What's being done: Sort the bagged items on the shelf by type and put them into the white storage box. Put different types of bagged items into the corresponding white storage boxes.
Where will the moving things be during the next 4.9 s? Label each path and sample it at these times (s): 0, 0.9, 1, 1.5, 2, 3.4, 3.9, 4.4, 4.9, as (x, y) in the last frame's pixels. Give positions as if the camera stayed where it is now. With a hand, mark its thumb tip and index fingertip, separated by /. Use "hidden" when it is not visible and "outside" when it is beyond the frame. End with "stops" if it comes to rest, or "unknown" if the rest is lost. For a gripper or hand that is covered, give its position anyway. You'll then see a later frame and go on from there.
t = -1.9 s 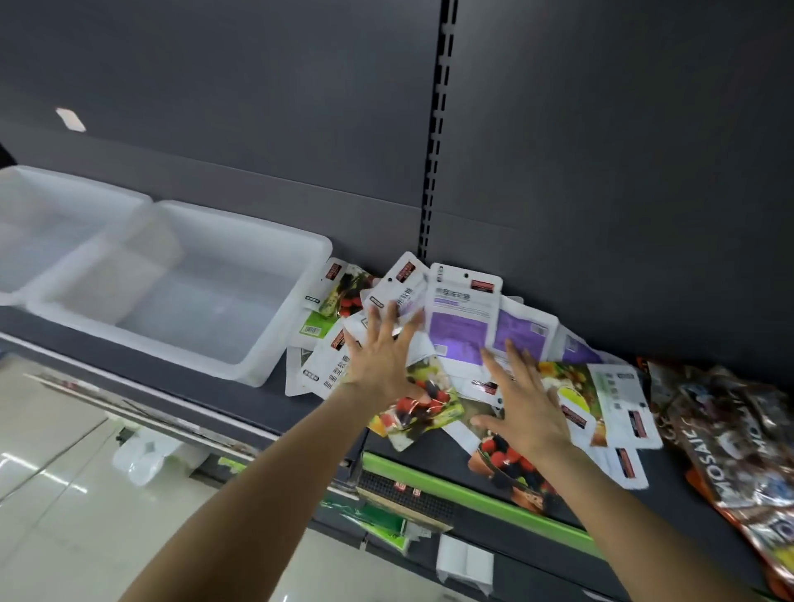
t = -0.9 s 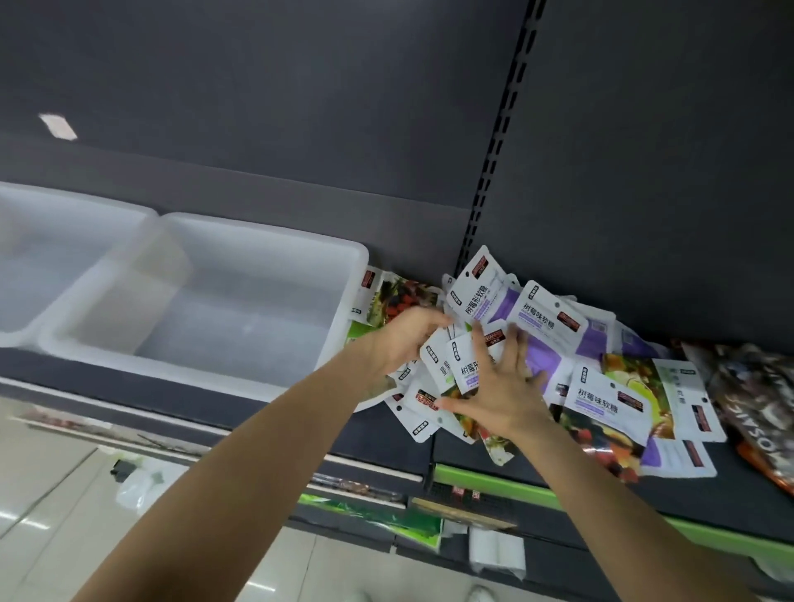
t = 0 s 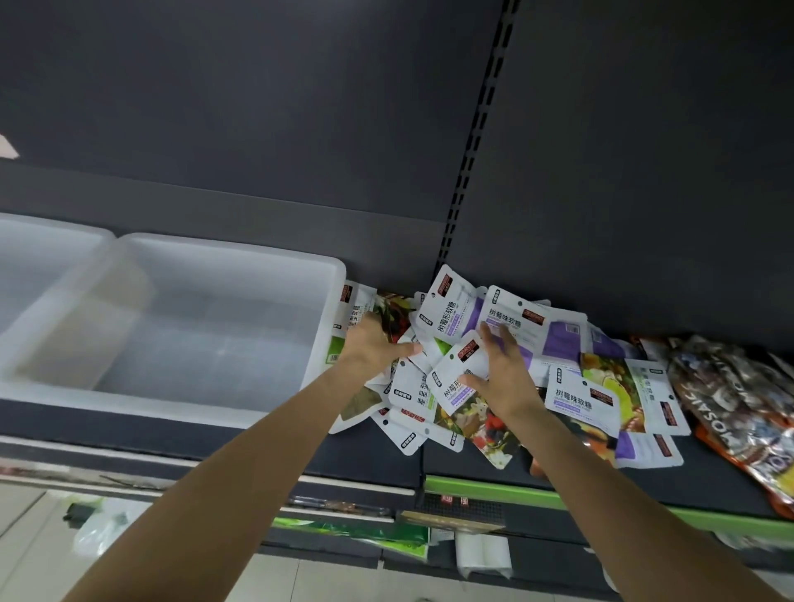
bunch of berry-print candy pouches: (471, 397) (439, 387) (427, 390) (385, 367) (383, 337) outside outside outside outside
left hand: (420, 345)/(380, 326) (397, 333)/(407, 302) (390, 327)/(409, 292) (381, 290)/(396, 284) (364, 285)/(364, 273) outside outside outside outside
right hand: (463, 372)/(488, 318) (446, 353)/(467, 279) (440, 344)/(458, 262) (415, 325)/(418, 300) (413, 296)/(419, 292) outside outside outside outside

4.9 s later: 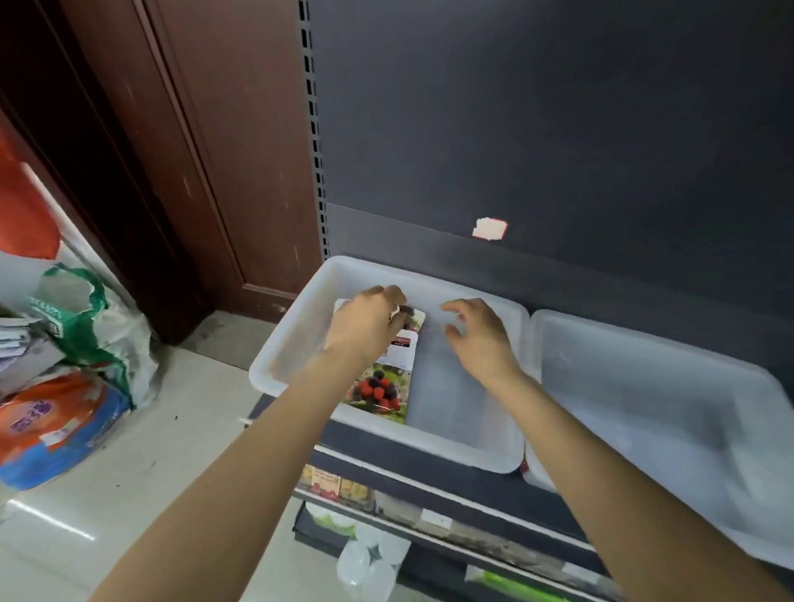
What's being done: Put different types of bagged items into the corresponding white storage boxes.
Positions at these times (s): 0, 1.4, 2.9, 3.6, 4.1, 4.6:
bunch of berry-print candy pouches: (382, 369) hidden (640, 479) hidden hidden hidden
bunch of white and purple candy pouches: hidden outside (732, 378) (382, 350) (385, 357) (377, 354)
left hand: (397, 306)/(399, 296) outside outside (398, 386)/(398, 343) (390, 368)/(379, 344) (581, 375)/(576, 356)
right hand: (448, 324)/(443, 307) outside outside/(782, 357) (417, 342)/(411, 329) (429, 366)/(420, 344) (635, 403)/(613, 387)

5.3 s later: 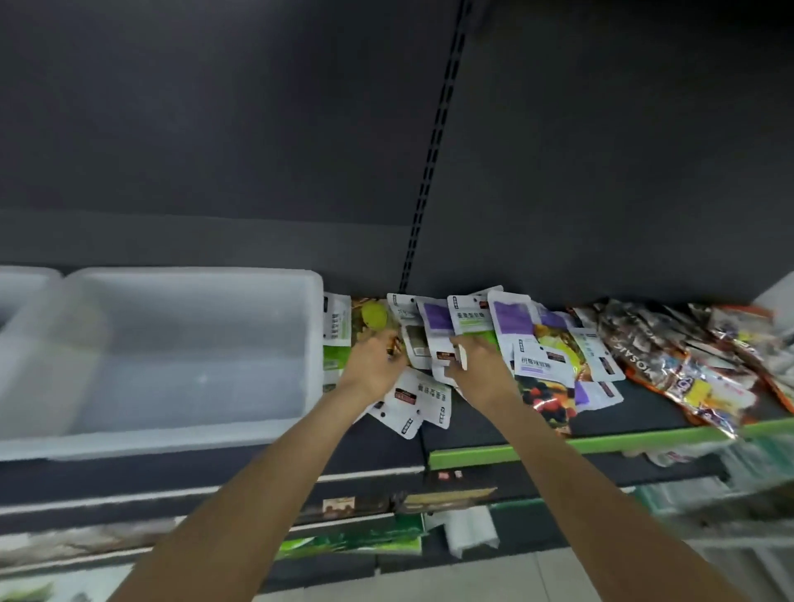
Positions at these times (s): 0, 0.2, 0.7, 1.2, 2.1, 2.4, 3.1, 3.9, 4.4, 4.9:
bunch of white and green candy pouches: (469, 325) (469, 325) (469, 337) (449, 338) (324, 281) (65, 295) outside outside stops
left hand: (403, 354)/(399, 330) (406, 357)/(391, 336) (426, 356)/(407, 354) (413, 350)/(408, 343) (292, 274)/(294, 268) outside outside outside (265, 352)/(277, 340) (407, 386)/(385, 321)
right hand: (451, 360)/(451, 336) (461, 353)/(467, 318) (465, 383)/(466, 330) (465, 386)/(458, 331) (334, 263)/(325, 262) (21, 285)/(11, 284) outside outside (326, 370)/(332, 347) (436, 378)/(454, 338)

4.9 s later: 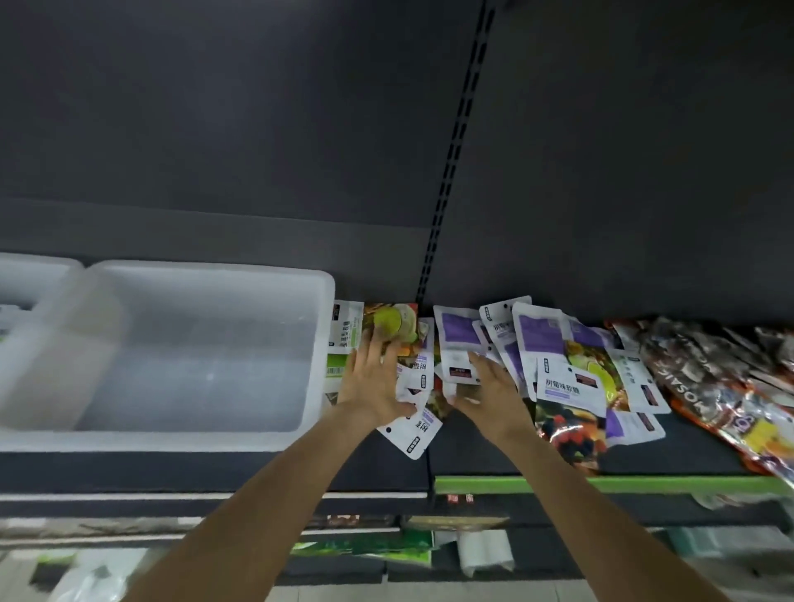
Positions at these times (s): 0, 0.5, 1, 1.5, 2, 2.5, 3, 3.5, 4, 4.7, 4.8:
green fruit-print candy pouch: (378, 325) (387, 336) (396, 359) (402, 360) (322, 304) outside outside outside outside stops
purple and pink candy pouch: (460, 344) (462, 342) (469, 348) (473, 341) (400, 299) (18, 325) outside outside hidden hidden hidden
left hand: (414, 400)/(396, 328) (393, 403)/(388, 349) (395, 398)/(397, 366) (391, 358)/(396, 356) (284, 294)/(300, 289) outside outside outside outside (373, 377)/(382, 349) (387, 383)/(389, 349)
right hand: (448, 394)/(470, 351) (458, 383)/(457, 363) (480, 413)/(482, 396) (482, 347)/(480, 346) (418, 266)/(415, 268) outside outside outside outside (412, 386)/(415, 361) (423, 392)/(426, 366)

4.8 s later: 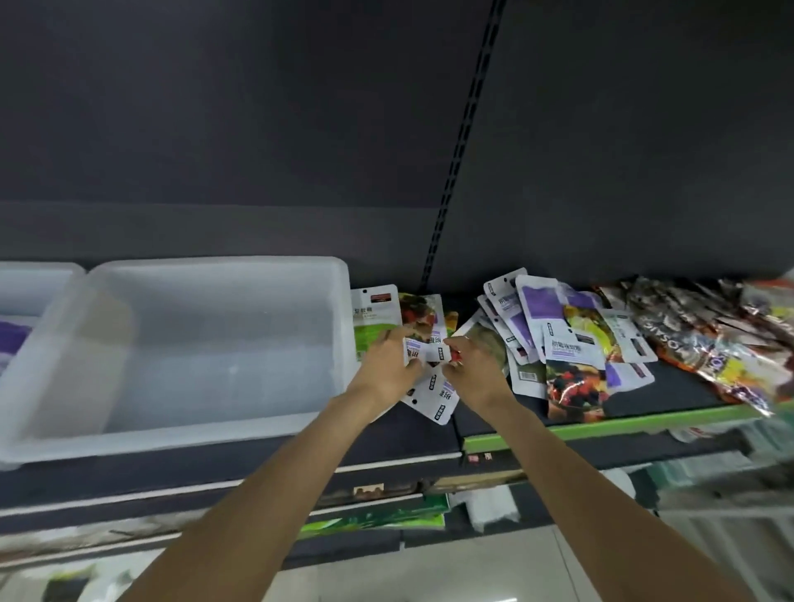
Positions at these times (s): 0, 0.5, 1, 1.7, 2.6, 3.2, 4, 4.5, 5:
bunch of green and pink candy pouches: (376, 317) (377, 326) (391, 339) (414, 336) (428, 335) (34, 401) outside outside outside
purple berry-print candy pouch: (423, 325) (423, 325) (423, 325) (428, 317) (440, 301) (138, 308) outside outside outside
left hand: (417, 357)/(413, 327) (425, 381)/(388, 325) (405, 366)/(400, 349) (414, 354)/(410, 364) (391, 312)/(400, 313) outside outside outside outside
right hand: (447, 364)/(445, 340) (449, 364)/(447, 340) (467, 367)/(460, 336) (455, 335)/(446, 336) (468, 280)/(459, 280) (121, 306)/(111, 319) outside outside (70, 360)/(75, 350)

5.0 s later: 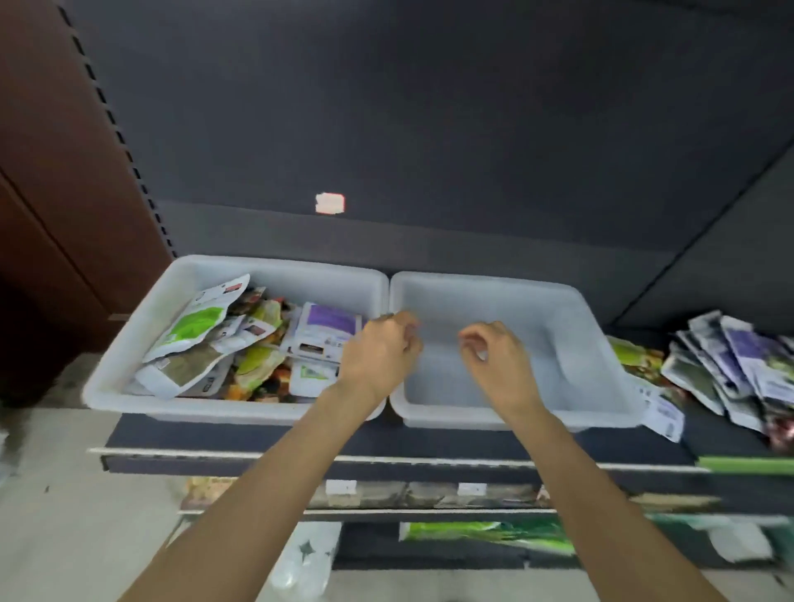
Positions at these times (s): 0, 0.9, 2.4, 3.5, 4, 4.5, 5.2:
bunch of white fruit-print pouches: (645, 385) (655, 364) (708, 369) (768, 312) (482, 339) (228, 280) (192, 293)
white pouches with purple panel: (661, 413) (661, 413) (649, 382) (731, 324) (504, 326) (307, 304) (295, 335)
left hand: (411, 333)/(417, 320) (646, 386)/(608, 349) (654, 376)/(647, 372) (661, 286)/(671, 281) (407, 293)/(423, 290) (194, 266)/(210, 252) (206, 311)/(217, 271)
right hand: (467, 346)/(460, 339) (693, 395)/(685, 357) (674, 417)/(648, 392) (742, 293)/(743, 296) (521, 266)/(521, 273) (315, 242)/(312, 248) (282, 353)/(289, 336)

